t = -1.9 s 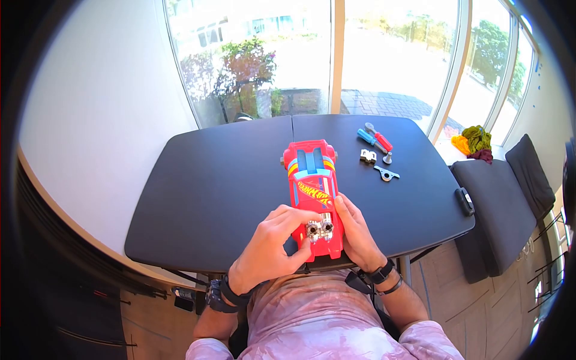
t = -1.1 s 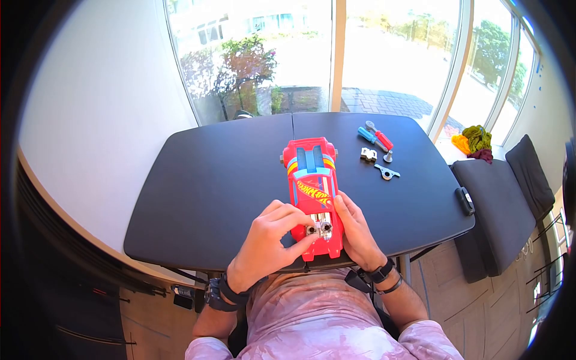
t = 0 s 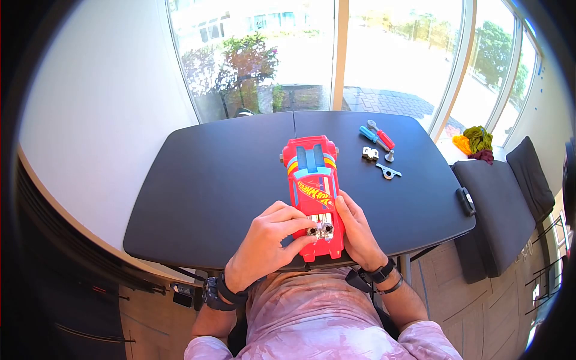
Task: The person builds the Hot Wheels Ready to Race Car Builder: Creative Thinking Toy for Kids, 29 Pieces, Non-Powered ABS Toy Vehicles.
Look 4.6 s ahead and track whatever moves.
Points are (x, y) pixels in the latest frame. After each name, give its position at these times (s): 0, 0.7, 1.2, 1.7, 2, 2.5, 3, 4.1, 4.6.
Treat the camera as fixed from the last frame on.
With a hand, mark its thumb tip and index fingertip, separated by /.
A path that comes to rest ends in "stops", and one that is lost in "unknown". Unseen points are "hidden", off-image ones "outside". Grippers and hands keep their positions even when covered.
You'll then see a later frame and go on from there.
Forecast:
red toy car with yellow underside: (313, 195) (312, 196) (312, 195) (301, 199) stops
chrome rear engine piece with exhaust pipes: (370, 154) (370, 154) (370, 154) (370, 154) (370, 154) (370, 154) (369, 152) (286, 163) (292, 160)
silver engine screw: (312, 231) (312, 231) (314, 233) (297, 240) (295, 235) (295, 236) (296, 237) stops
left hand: (314, 240)/(314, 223) (314, 242)/(313, 222) (303, 207)/(291, 189) (284, 204)/(295, 191) (284, 202)/(293, 192) (284, 203)/(293, 193) (285, 204)/(294, 194) stops
right hand: (338, 196)/(324, 190) (338, 196)/(323, 190) (338, 197)/(323, 189) (329, 198)/(325, 187) (374, 156)/(374, 155) (381, 156)/(381, 156) (376, 154)/(377, 154) (307, 169)/(310, 164) (292, 158)/(297, 150)

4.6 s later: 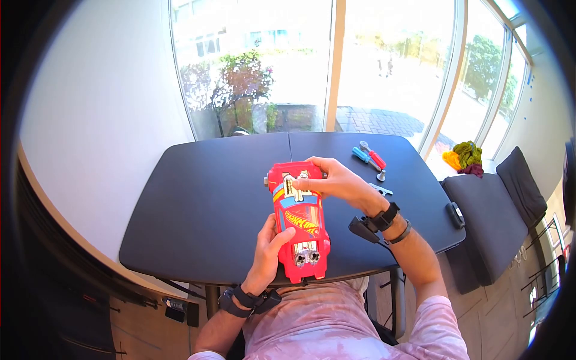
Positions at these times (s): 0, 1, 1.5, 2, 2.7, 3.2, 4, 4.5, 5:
red toy car with yellow underside: (300, 220) (294, 198) (289, 213) (286, 218) (290, 216) stops
chrome rear engine piece with exhaust pipes: (296, 185) (291, 172) hidden hidden hidden hidden hidden hidden hidden
gray bumper piece with ring: (383, 190) (383, 190) (383, 190) (383, 190) (372, 178) (285, 170) stops
gray plastic screw: (381, 176) (381, 176) (381, 176) (381, 176) (381, 176) (381, 176) (381, 176) (381, 178) (352, 144)
left hand: (291, 226)/(291, 214) (273, 220)/(278, 202) (266, 221)/(287, 211) (263, 222)/(285, 217) (266, 225)/(286, 218) (275, 228)/(288, 210) (275, 228)/(291, 210) (272, 227)/(289, 215) (268, 226)/(291, 216)
right hand: (294, 182)/(298, 174) (294, 249)/(316, 193) (310, 251)/(297, 220) (378, 185)/(379, 182) (378, 180)/(380, 180) (297, 172)/(298, 169) (335, 137)/(333, 132) (383, 171)/(378, 170) (357, 150)/(351, 144)

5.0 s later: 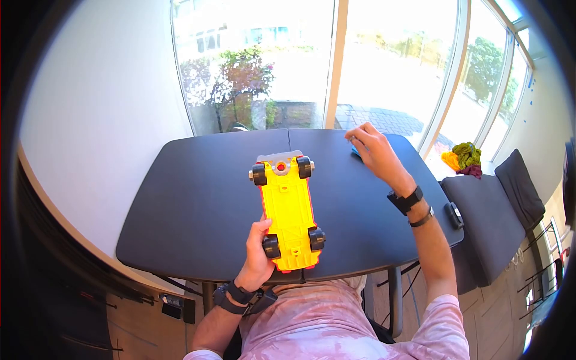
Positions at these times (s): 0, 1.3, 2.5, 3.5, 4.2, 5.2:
red toy car with yellow underside: (287, 213) (288, 213) (287, 214) (288, 214) (285, 212) (310, 189)
gray plastic screw: (349, 138) (282, 167) (281, 166) (281, 166) (279, 166) hidden
left hand: (263, 219)/(287, 210) (268, 220)/(284, 207) (268, 221)/(283, 205) (268, 222)/(283, 205) (268, 220)/(283, 204) (275, 209)/(272, 188)
right hand: (354, 144)/(348, 138) (285, 179)/(284, 162) (287, 174)/(287, 161) (286, 177)/(283, 154) (305, 213)/(311, 154) (334, 211)/(319, 196)

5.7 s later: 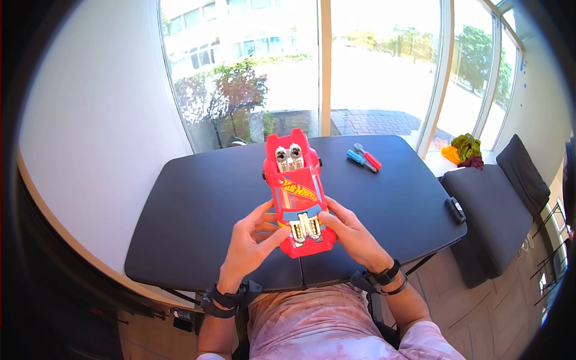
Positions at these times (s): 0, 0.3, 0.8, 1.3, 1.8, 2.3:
red toy car with yellow underside: (297, 193) (292, 192) (290, 202) stops
chrome rear engine piece with exhaust pipes: (306, 229) (297, 217) (293, 220) stops
silver engine screw: (295, 152) (294, 155) (292, 171) stops
left hand: (286, 229)/(275, 198) (280, 215)/(275, 194) (279, 217)/(279, 208) (280, 218)/(282, 213) (274, 216)/(257, 201) (238, 223)/(227, 205)
right hand: (319, 215)/(312, 196) (310, 207)/(306, 200) (305, 211)/(305, 210) (303, 211)/(306, 210) (333, 201)/(341, 193) (442, 198)/(451, 190)

